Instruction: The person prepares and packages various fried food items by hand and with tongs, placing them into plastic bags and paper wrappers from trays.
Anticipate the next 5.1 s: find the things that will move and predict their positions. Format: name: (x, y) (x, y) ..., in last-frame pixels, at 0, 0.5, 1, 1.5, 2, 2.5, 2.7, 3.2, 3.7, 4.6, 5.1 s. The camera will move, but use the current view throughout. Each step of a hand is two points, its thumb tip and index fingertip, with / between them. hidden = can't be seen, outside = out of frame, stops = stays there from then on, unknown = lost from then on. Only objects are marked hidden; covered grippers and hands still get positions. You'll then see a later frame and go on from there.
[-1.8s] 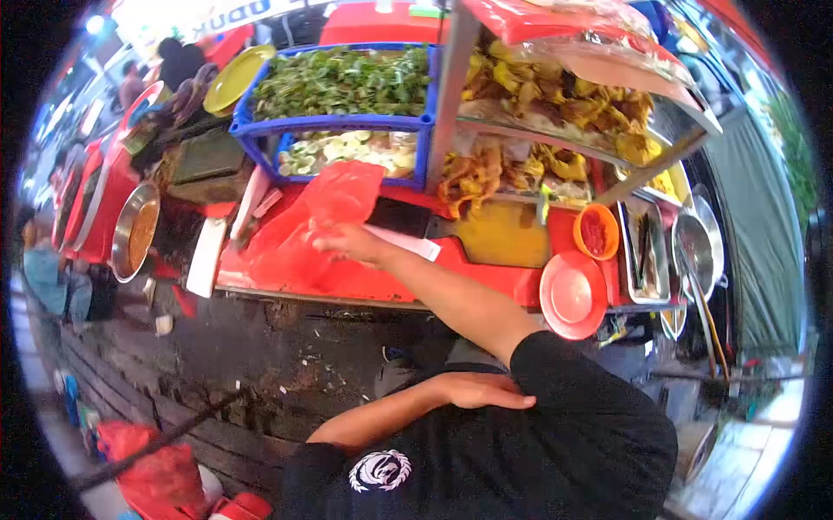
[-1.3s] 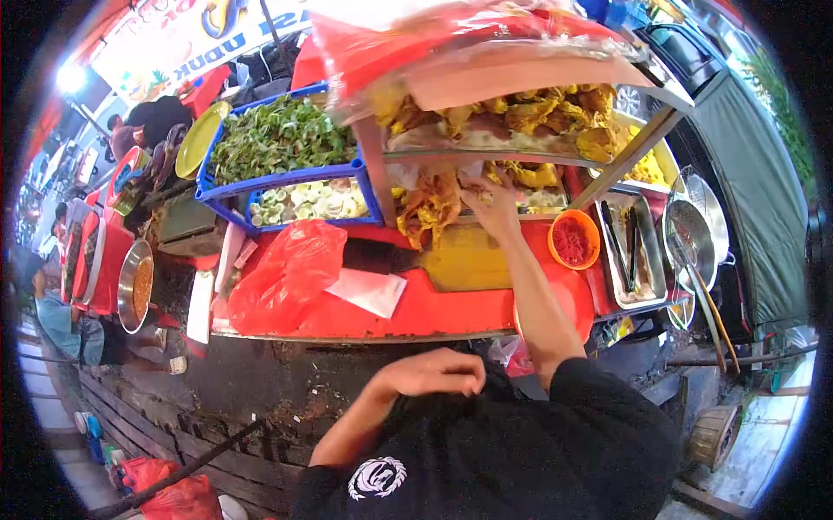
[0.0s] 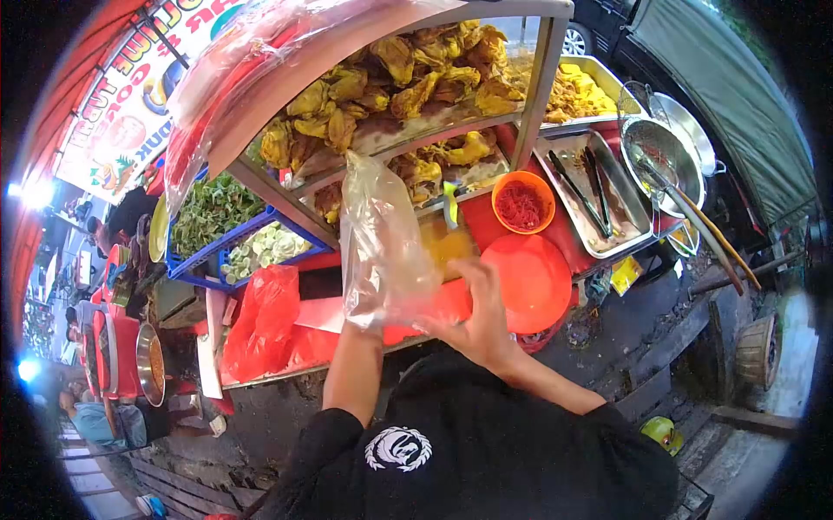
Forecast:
clear plastic bag: (366, 239) (345, 272) hidden hidden hidden hidden hidden (390, 163) (373, 174) (386, 168) (405, 300)
knife with yellow-green handle: (450, 204) (450, 204) (450, 204) (450, 204) (450, 204) (450, 204) (450, 204) (450, 204) (450, 204) (489, 248) (470, 255)
right hand: (424, 326)/(439, 278) (399, 333)/(400, 319) (444, 280)/(439, 268) (447, 211)/(452, 191) (805, 320)/(796, 307) unknown

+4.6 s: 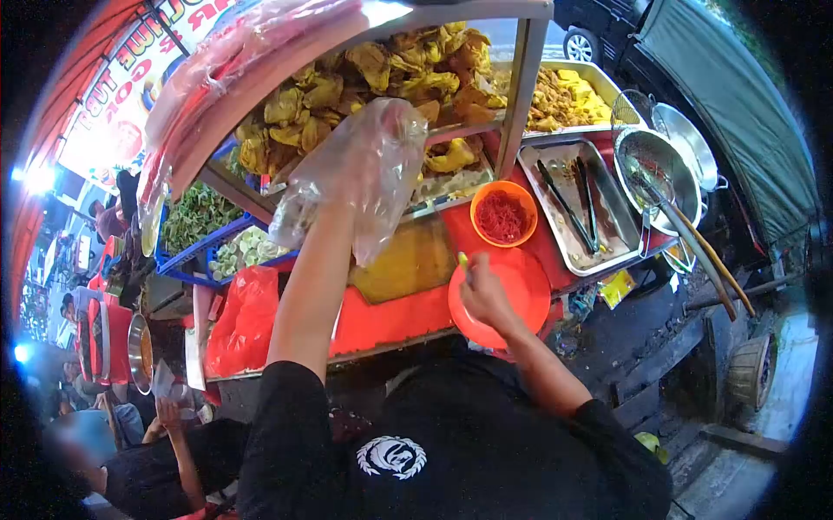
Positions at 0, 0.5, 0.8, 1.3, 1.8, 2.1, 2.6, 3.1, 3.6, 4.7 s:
clear plastic bag: (354, 179) (375, 309) (341, 320) (352, 308) (362, 313) (365, 309) (372, 315) (375, 312) (379, 301) (384, 317)
knife with yellow-green handle: (463, 260) (441, 267) (417, 273) (415, 298) (415, 289) (411, 275) (425, 291) (417, 275) (439, 292) (431, 285)
yellow chicken piece: hidden (383, 257) (376, 261) (383, 259) (390, 262) (393, 255) (399, 262) (387, 263) (401, 261) (391, 261)
left hand: (404, 133)/(402, 118) (385, 278)/(381, 268) (363, 286)/(359, 276) (372, 282)/(369, 266) (380, 283)/(382, 270) (385, 281)/(384, 272) (373, 276)/(380, 268) (391, 281)/(381, 265) (402, 279)/(389, 258) (395, 277)/(382, 260)
right hand: (461, 282)/(471, 262) (467, 308)/(465, 305) (447, 309)/(448, 301) (434, 327)/(441, 321) (436, 327)/(446, 320) (438, 321)/(445, 318) (445, 324)/(449, 316) (440, 304)/(442, 313) (464, 325)/(475, 328) (447, 315)/(456, 320)

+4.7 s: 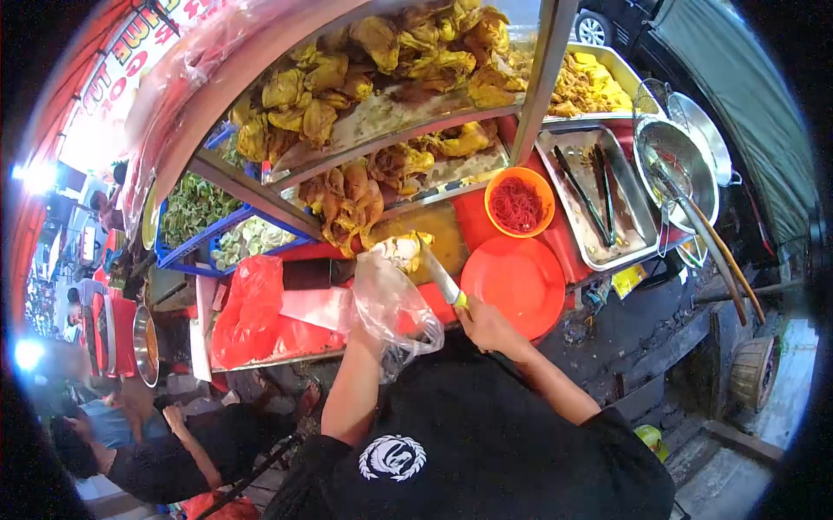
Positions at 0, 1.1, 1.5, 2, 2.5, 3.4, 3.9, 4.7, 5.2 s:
clear plastic bag: (393, 309) (448, 196) (410, 199) (384, 304) (383, 312) (380, 331) (332, 230) (376, 196) (451, 123)
knife with yellow-green handle: (442, 277) (529, 262) (531, 260) (471, 265) (431, 268) (446, 280) (481, 256) (494, 243) (549, 252)
yellow chicken piece: (401, 251) (462, 145) (486, 155) stops
yellow chicken piece: hidden hidden hidden (403, 236) (399, 248) (391, 263) hidden hidden hidden
left hand: (405, 269)/(391, 249) (441, 160)/(426, 143) (454, 182)/(451, 163) (407, 281)/(408, 267) (403, 295)/(408, 279) (409, 308)/(412, 306) (350, 197)/(350, 183) (425, 199)/(409, 157) (490, 113)/(479, 76)
right hand: (459, 309)/(468, 314) (538, 305)/(530, 314) (543, 305)/(535, 313) (499, 309)/(503, 311) (457, 303)/(470, 301) (478, 315)/(490, 313) (504, 301)/(513, 303) (514, 292)/(523, 296) (557, 305)/(560, 309)

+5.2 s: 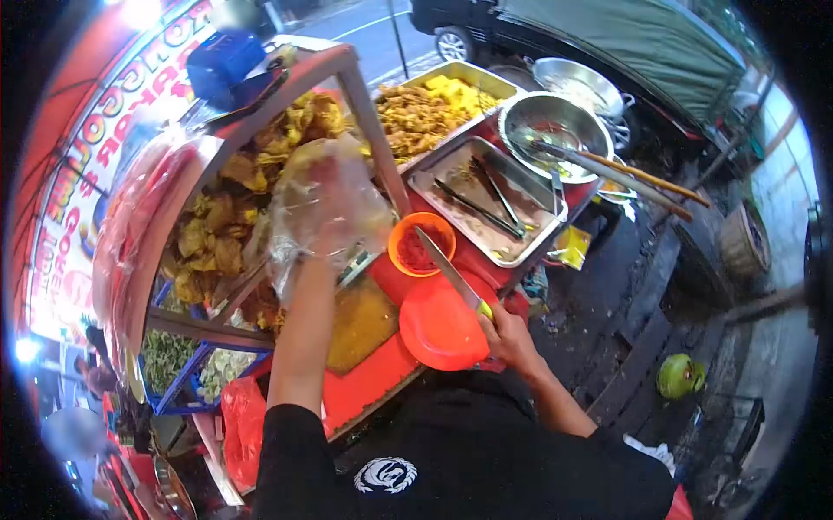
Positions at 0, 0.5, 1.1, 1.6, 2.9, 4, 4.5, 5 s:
clear plastic bag: (325, 212) (333, 377) (344, 379) (346, 372) (349, 354) (359, 290) (279, 259) (290, 218)
knife with yellow-green handle: (454, 276) (390, 319) (373, 350) (378, 352) (367, 314) (441, 273) (461, 267) (462, 277)
yellow chicken piece: hidden (349, 334) (351, 331) (362, 327) (369, 317) (340, 247) hidden hidden
left hand: (352, 187)/(330, 161) (326, 334)/(317, 325) (338, 351)/(333, 339) (339, 337)/(339, 330) (350, 327)/(351, 317) (363, 258)/(353, 261) (296, 230)/(281, 209) (319, 179)/(308, 156)
right hand: (483, 316)/(491, 317) (427, 345)/(435, 343) (405, 368)/(412, 361) (395, 370)/(406, 363) (388, 340)/(398, 335) (468, 305)/(469, 320) (485, 303)/(485, 315) (487, 312)/(486, 322)

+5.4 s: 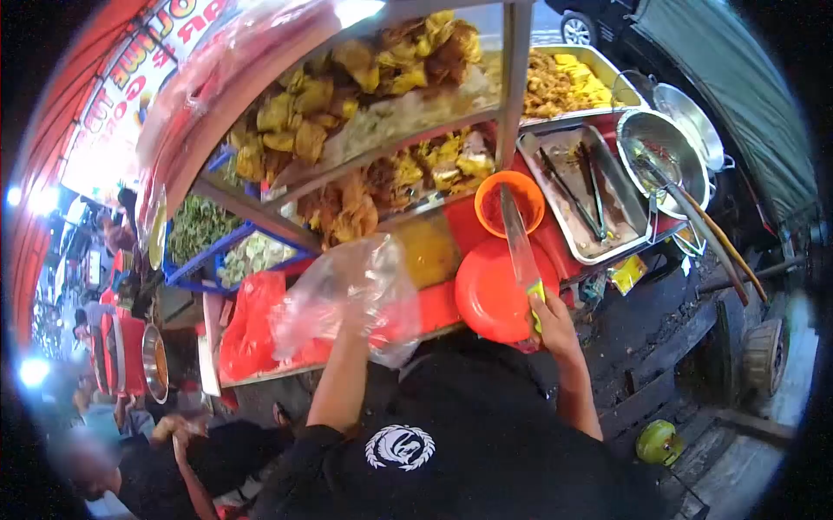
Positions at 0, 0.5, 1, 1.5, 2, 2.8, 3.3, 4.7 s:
clear plastic bag: (349, 299) (345, 315) (381, 299) (392, 299) (389, 298) (390, 295) (401, 290) (396, 264)
knife with yellow-green handle: (522, 253) (436, 277) (441, 281) (438, 278) (450, 283) (438, 286) (465, 283) (500, 236)
yellow chicken piece: hidden (400, 265) (412, 263) (413, 261) (427, 258) (429, 258) (435, 252) (433, 202)
left hand: (397, 270)/(387, 246) (375, 295)/(369, 275) (405, 280)/(406, 262) (407, 280)/(407, 264) (407, 280)/(406, 264) (414, 270)/(412, 255) (433, 258)/(431, 243) (422, 249)/(423, 236)
right hand: (535, 295)/(530, 305) (460, 312)/(464, 323) (453, 314)/(456, 322) (452, 308)/(454, 322) (470, 312)/(483, 312) (455, 328)/(460, 317) (483, 322)/(494, 322) (518, 276)/(514, 286)

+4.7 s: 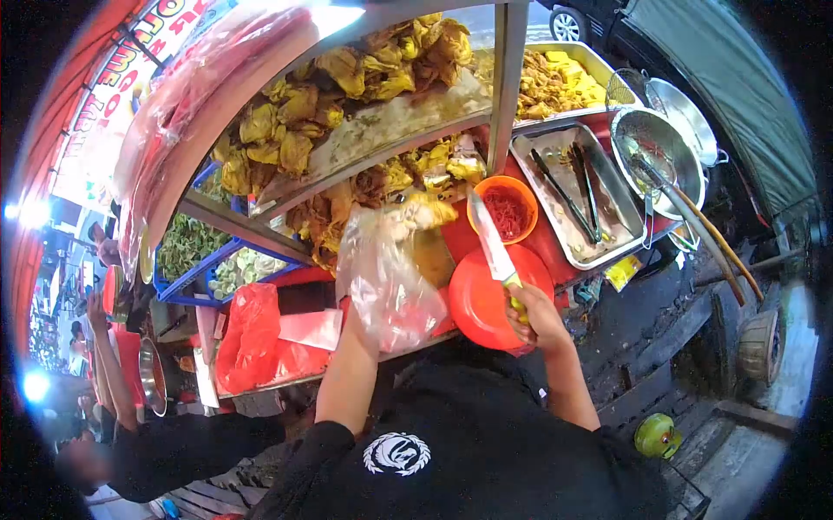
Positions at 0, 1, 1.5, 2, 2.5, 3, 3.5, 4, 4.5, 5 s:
clear plastic bag: (388, 276) (370, 132) (409, 77) (368, 162) (334, 322) (352, 323) (367, 310) (357, 306) (365, 324) (373, 327)
knife with yellow-green handle: (493, 246) (532, 246) (548, 260) (549, 258) (441, 249) (487, 254) (576, 325) (554, 311) (421, 298) (417, 290)
yellow chicken piece: hidden hidden hidden (429, 108) (360, 281) (360, 289) (383, 279) (383, 279) (392, 276) (390, 271)
red plastic plate: hidden (397, 294) (397, 294) (397, 294) (397, 294) (422, 306) (501, 306) (498, 298) stops
left hand: (414, 260)/(415, 245) (415, 119)/(404, 84) (449, 65)/(435, 41) (423, 167)/(420, 139) (373, 299)/(367, 286) (380, 295)/(371, 282) (370, 278)/(368, 259) (370, 274)/(371, 258) (392, 304)/(386, 286) (380, 285)/(389, 280)
right hand: (512, 287)/(509, 297) (547, 289)/(543, 299) (561, 306)/(555, 317) (560, 304)/(555, 312) (461, 298)/(471, 290) (472, 315)/(478, 307) (531, 348)/(543, 348) (524, 348)/(533, 349) (448, 328)/(461, 328) (440, 322)/(455, 321)

